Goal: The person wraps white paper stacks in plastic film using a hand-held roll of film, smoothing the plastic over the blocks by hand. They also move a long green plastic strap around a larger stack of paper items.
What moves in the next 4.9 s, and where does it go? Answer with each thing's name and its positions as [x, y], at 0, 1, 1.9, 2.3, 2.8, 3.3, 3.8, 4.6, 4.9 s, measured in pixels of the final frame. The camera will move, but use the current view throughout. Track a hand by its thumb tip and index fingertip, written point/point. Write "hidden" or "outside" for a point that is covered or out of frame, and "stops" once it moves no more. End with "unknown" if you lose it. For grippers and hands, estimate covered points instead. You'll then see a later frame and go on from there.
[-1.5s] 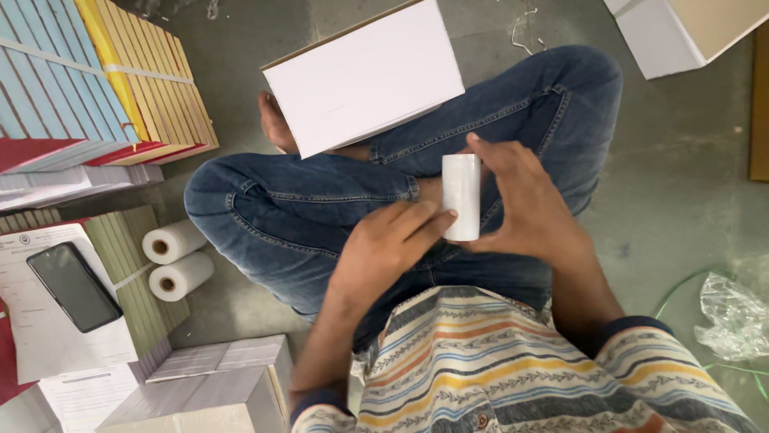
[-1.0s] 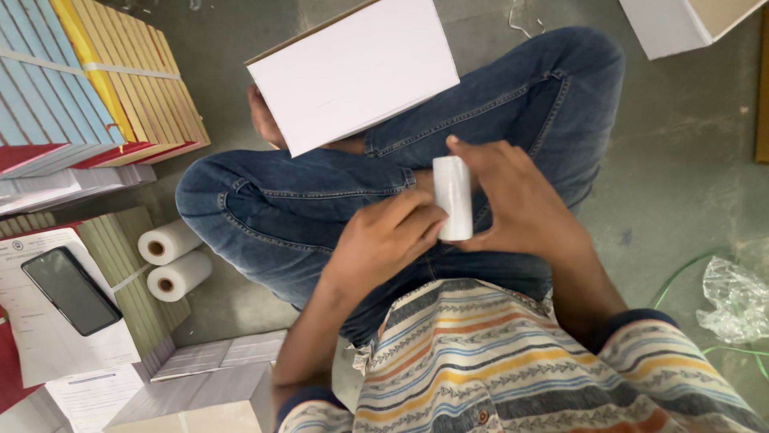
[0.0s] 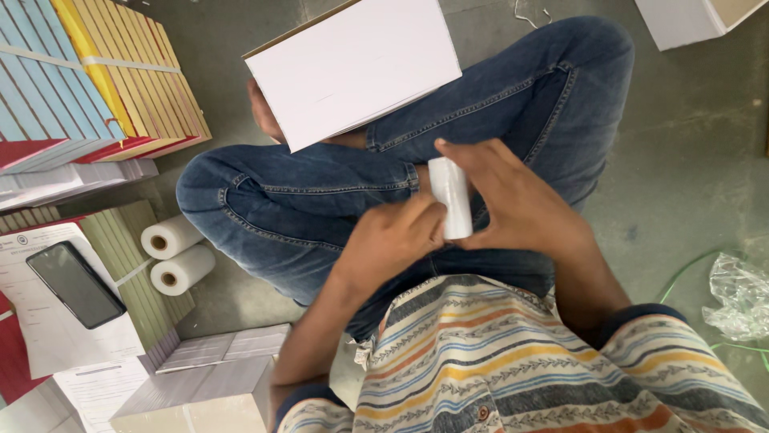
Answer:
roll of clear plastic film: [451, 198] [451, 198] [458, 203] [430, 189] [415, 188] [422, 211] [424, 214] [441, 225] [435, 224]
left hand: [440, 229]/[435, 216] [445, 229]/[444, 216] [436, 214]/[433, 167] [426, 196]/[417, 156] [423, 197]/[397, 156] [421, 221]/[418, 170] [459, 228]/[435, 191] [428, 227]/[449, 184] [404, 197]/[445, 184]
right hand: [455, 241]/[441, 145] [455, 242]/[440, 150] [453, 249]/[492, 154] [447, 235]/[455, 189] [467, 192]/[479, 187] [565, 135]/[562, 122] [451, 180]/[478, 197] [501, 249]/[528, 164] [440, 271]/[445, 183]

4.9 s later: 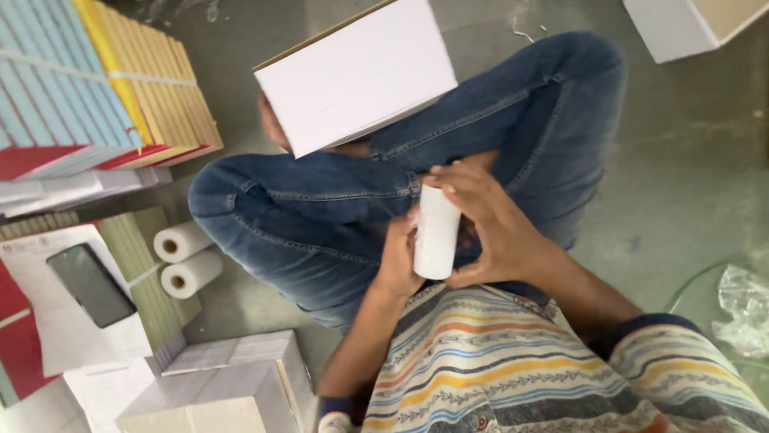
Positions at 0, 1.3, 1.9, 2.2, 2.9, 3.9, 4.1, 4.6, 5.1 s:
roll of clear plastic film: [437, 231] [429, 224] [494, 73] outside [488, 72] [405, 136] [386, 159] [380, 170] [375, 180]
left hand: [409, 205]/[448, 194] [400, 201]/[390, 208] [200, 103]/[185, 105] [181, 57]/[178, 64] [311, 152]/[289, 133] [415, 137]/[320, 137] [405, 150]/[313, 152] [383, 161]/[319, 153] [397, 170]/[341, 148]
right hand: [441, 277]/[446, 189] [427, 263]/[403, 221] [512, 125]/outside outside [486, 70]/[477, 29] [428, 129]/[402, 130] [426, 165]/[434, 152] [309, 191]/[329, 157] [314, 167]/[332, 156]

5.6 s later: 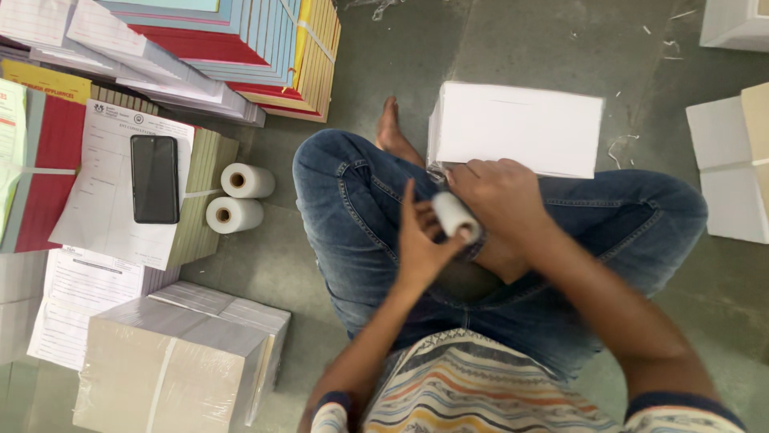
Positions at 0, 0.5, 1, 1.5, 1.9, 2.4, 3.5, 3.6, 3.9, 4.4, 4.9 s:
roll of clear plastic film: [455, 218] [386, 119] [477, 43] [484, 51] [534, 64] [618, 199] [477, 217] [467, 218] [373, 179] [425, 41] [474, 104]
strapped white paper stack with tan cover: [518, 130] [518, 130] [518, 130] [518, 130] [518, 130] [527, 134] [511, 135] [511, 135] [502, 133] [503, 138] [505, 177]
left hand: [466, 232]/[406, 180] [389, 116]/[352, 113] [477, 26]/[478, 43] [482, 45]/[489, 50] [530, 182]/[566, 73] [534, 186]/[554, 92] [488, 218]/[473, 196] [477, 222]/[457, 194] [383, 179]/[349, 154] [432, 29]/[429, 36] [485, 94]/[491, 74]
right hand: [455, 181]/[462, 181] [465, 180]/[476, 172] [470, 184]/[482, 174] [492, 52]/[482, 36] [543, 60]/[522, 33] [613, 189]/[599, 163] [545, 264]/[596, 203] [535, 238]/[598, 164] [491, 179]/[538, 94] [494, 192]/[536, 103] [523, 130]/[523, 78]

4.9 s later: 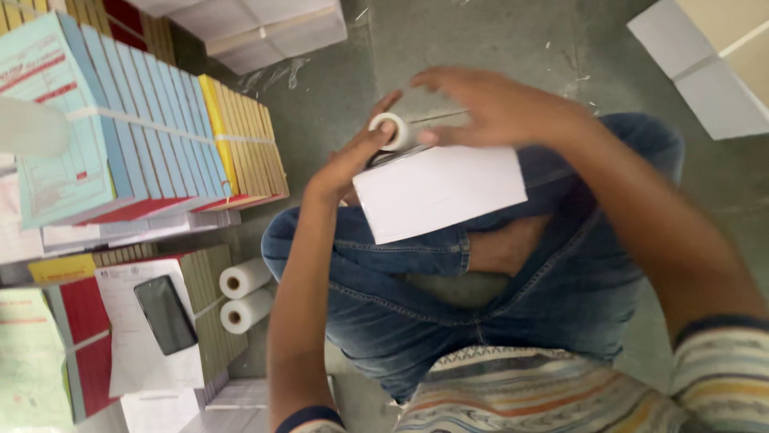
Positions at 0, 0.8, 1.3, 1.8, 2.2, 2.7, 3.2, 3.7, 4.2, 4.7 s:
roll of clear plastic film: [390, 132] [504, 93] [509, 204] [467, 197] [473, 198] [393, 200] [383, 232] [460, 274] [476, 272] [557, 222]
strapped white paper stack with tan cover: [440, 189] [462, 146] [451, 147] [434, 146] [434, 146] [443, 150] [468, 217] [467, 240] [469, 245] [462, 246]
left hand: [388, 126]/[397, 95] [453, 193]/[422, 92] [449, 187]/[416, 104] [459, 209]/[449, 190] [477, 211]/[445, 181] [396, 201]/[369, 203] [403, 243]/[339, 213] [475, 308]/[428, 231] [496, 304]/[447, 233] [474, 279]/[459, 235]
right hand: [429, 147]/[415, 94] [501, 101]/[477, 86] [500, 207]/[517, 148] [469, 198]/[498, 160] [463, 245]/[469, 160] [431, 196]/[401, 119] [504, 280]/[495, 283] [490, 346]/[487, 342] [485, 310]/[450, 239] [568, 255]/[505, 193]

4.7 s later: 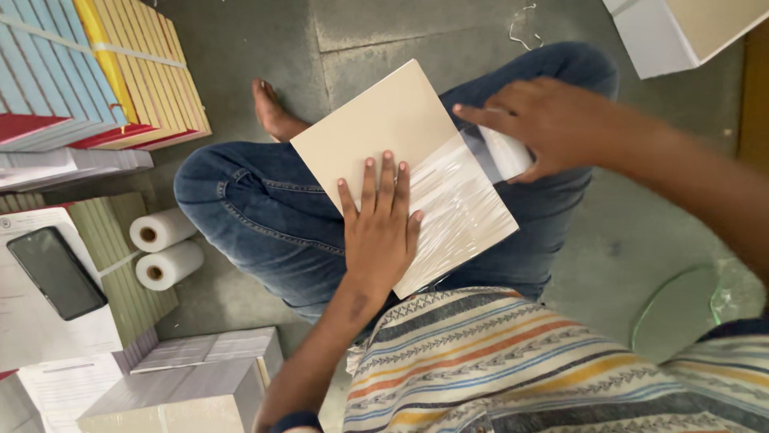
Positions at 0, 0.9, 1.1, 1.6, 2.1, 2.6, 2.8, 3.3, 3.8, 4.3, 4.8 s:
roll of clear plastic film: [505, 147] [482, 152] [482, 152] [482, 152] [482, 152] [482, 152] [459, 59] [509, 21] hidden hidden hidden
strapped white paper stack with tan cover: [405, 178] [407, 176] [408, 176] [398, 102] outside outside outside outside [334, 0] outside outside
left hand: [418, 214]/[401, 165] [363, 197]/[346, 201] [361, 195]/[348, 197] [366, 159]/[322, 107] [353, 92]/[326, 25] [426, 40]/outside [421, 43]/outside [423, 37]/outside [392, 24]/outside outside [384, 23]/outside
right hand: [514, 183]/[451, 113] [408, 133]/[412, 94] [409, 123]/[411, 84] [463, 54]/outside [434, 41]/outside [482, 36]/outside [465, 81]/[472, 31] [490, 11]/[483, 7] outside/[375, 22] [217, 74]/[212, 142] outside/[332, 21]

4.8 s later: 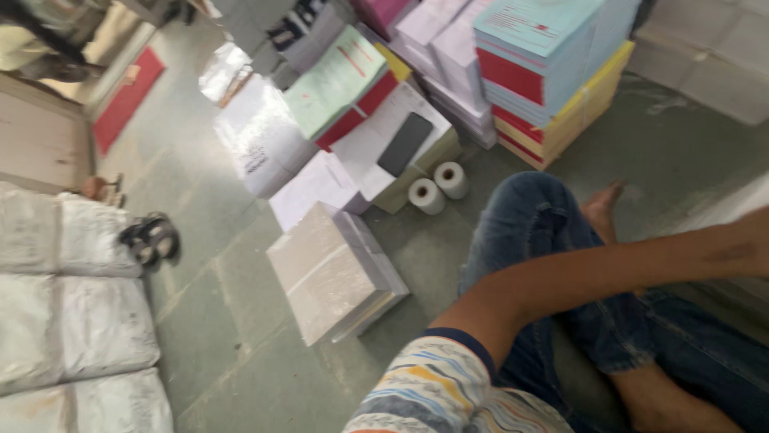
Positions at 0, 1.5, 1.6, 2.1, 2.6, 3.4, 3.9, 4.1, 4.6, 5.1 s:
roll of clear plastic film: hidden hidden outside [614, 209] [655, 299] [659, 334] outside outside outside outside
strapped white paper stack with tan cover: [739, 229] outside outside outside outside outside outside outside [736, 274] [744, 287]
left hand: [744, 273]/outside outside outside [624, 214]/[638, 192] [662, 296]/[650, 275] outside outside outside outside outside
right hand: [715, 208]/[671, 212] outside [705, 307]/outside [712, 279]/outside [712, 303]/outside [649, 317]/[689, 319] outside outside outside [741, 308]/outside

